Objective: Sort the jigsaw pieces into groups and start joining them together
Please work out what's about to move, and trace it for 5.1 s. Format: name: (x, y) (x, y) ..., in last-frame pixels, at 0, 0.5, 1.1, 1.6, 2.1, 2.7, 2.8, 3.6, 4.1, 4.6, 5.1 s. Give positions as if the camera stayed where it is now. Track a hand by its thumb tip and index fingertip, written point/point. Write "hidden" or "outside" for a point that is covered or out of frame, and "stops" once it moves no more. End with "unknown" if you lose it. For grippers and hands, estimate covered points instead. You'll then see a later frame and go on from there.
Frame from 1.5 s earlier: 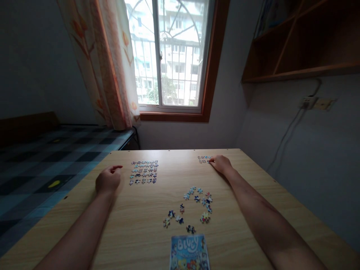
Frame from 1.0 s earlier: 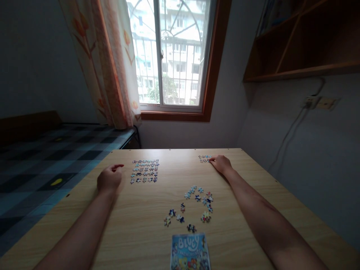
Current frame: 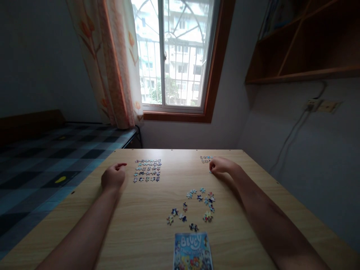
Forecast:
light blue jigsaw piece: (211, 173) (217, 164) (214, 162) stops
pale blue jigsaw piece: (193, 191) (193, 191) (193, 191) (193, 191) (193, 191) (196, 182) (206, 175) (218, 162) stops
right hand: (214, 172)/(210, 173) (219, 163)/(216, 161) (215, 163)/(213, 162) (215, 162)/(212, 160) (208, 162)/(205, 161) (200, 182)/(198, 182) (207, 175)/(206, 175) (218, 161)/(218, 162) (218, 157)/(219, 161) (218, 159)/(219, 163) (202, 188)/(205, 182)

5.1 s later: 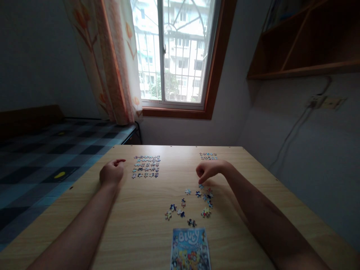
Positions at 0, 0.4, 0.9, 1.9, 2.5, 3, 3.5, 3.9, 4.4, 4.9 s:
blue patterned jigsaw piece: (201, 185) (205, 171) (205, 163) stops
pink and blue jigsaw piece: (210, 191) (210, 191) (210, 191) (210, 191) (210, 181) (209, 163) stops
right hand: (201, 184)/(203, 179) (208, 172)/(209, 169) (205, 162)/(209, 165) (205, 175)/(213, 176) (210, 183)/(217, 180) (207, 164)/(214, 166) (207, 162)/(213, 165) (207, 162)/(213, 165) (207, 157)/(214, 166) (209, 167)/(213, 172)

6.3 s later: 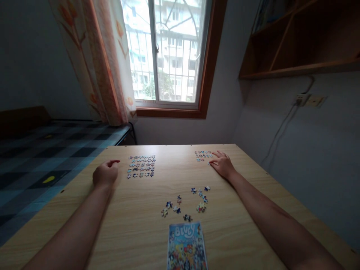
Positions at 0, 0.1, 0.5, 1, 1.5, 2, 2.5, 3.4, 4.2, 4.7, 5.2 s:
navy and white jigsaw piece: (207, 188) (207, 188) (207, 188) (207, 188) (207, 188) (207, 188) (207, 189) (212, 163) (209, 160) stops
right hand: (211, 163)/(210, 163) (211, 162)/(210, 162) (212, 161)/(210, 162) (211, 160)/(208, 158) (209, 162)/(206, 160) (211, 160)/(208, 158) (209, 188)/(211, 185) (215, 160)/(215, 162) (212, 161)/(210, 161) stops

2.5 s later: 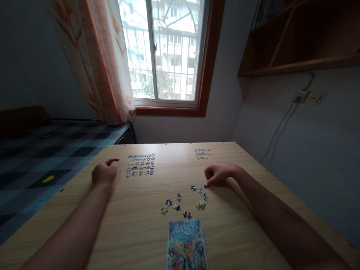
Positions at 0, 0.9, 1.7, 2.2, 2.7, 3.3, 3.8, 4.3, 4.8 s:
navy and white jigsaw piece: (206, 186) (211, 160) (209, 158) stops
dark blue jigsaw piece: (193, 188) (193, 188) (193, 188) (193, 188) (193, 188) (195, 183) (216, 164) (215, 161) (213, 157)
right hand: (209, 186)/(211, 183) (215, 158)/(215, 160) (212, 159)/(209, 159) (212, 160)/(209, 158) (211, 159)/(211, 158) (196, 182)/(202, 178) (217, 162)/(217, 163) (216, 161)/(214, 162) (216, 158)/(213, 158)

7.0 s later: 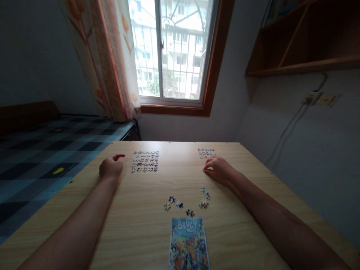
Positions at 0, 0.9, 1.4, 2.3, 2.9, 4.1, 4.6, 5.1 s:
purple and orange jigsaw piece: (204, 172) (204, 162) stops
blue and white jigsaw piece: (204, 190) (204, 190) (204, 190) (204, 190) (203, 187) (208, 162) stops
right hand: (204, 171)/(203, 172) (206, 163)/(202, 162) (207, 164)/(201, 161) (208, 165)/(201, 162) (204, 185)/(201, 184) (211, 162)/(207, 162) stops

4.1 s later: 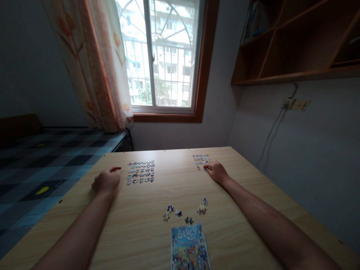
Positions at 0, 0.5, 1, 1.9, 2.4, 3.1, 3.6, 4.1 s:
blue multicolored jigsaw piece: (205, 202) (205, 202) (205, 202) (213, 171) (209, 168) stops
right hand: (206, 167)/(203, 168) (206, 168)/(202, 167) (206, 168)/(202, 166) (212, 170)/(214, 170) (211, 168)/(209, 169) (208, 170)/(206, 169) (206, 214)/(200, 206) (208, 206)/(208, 202)

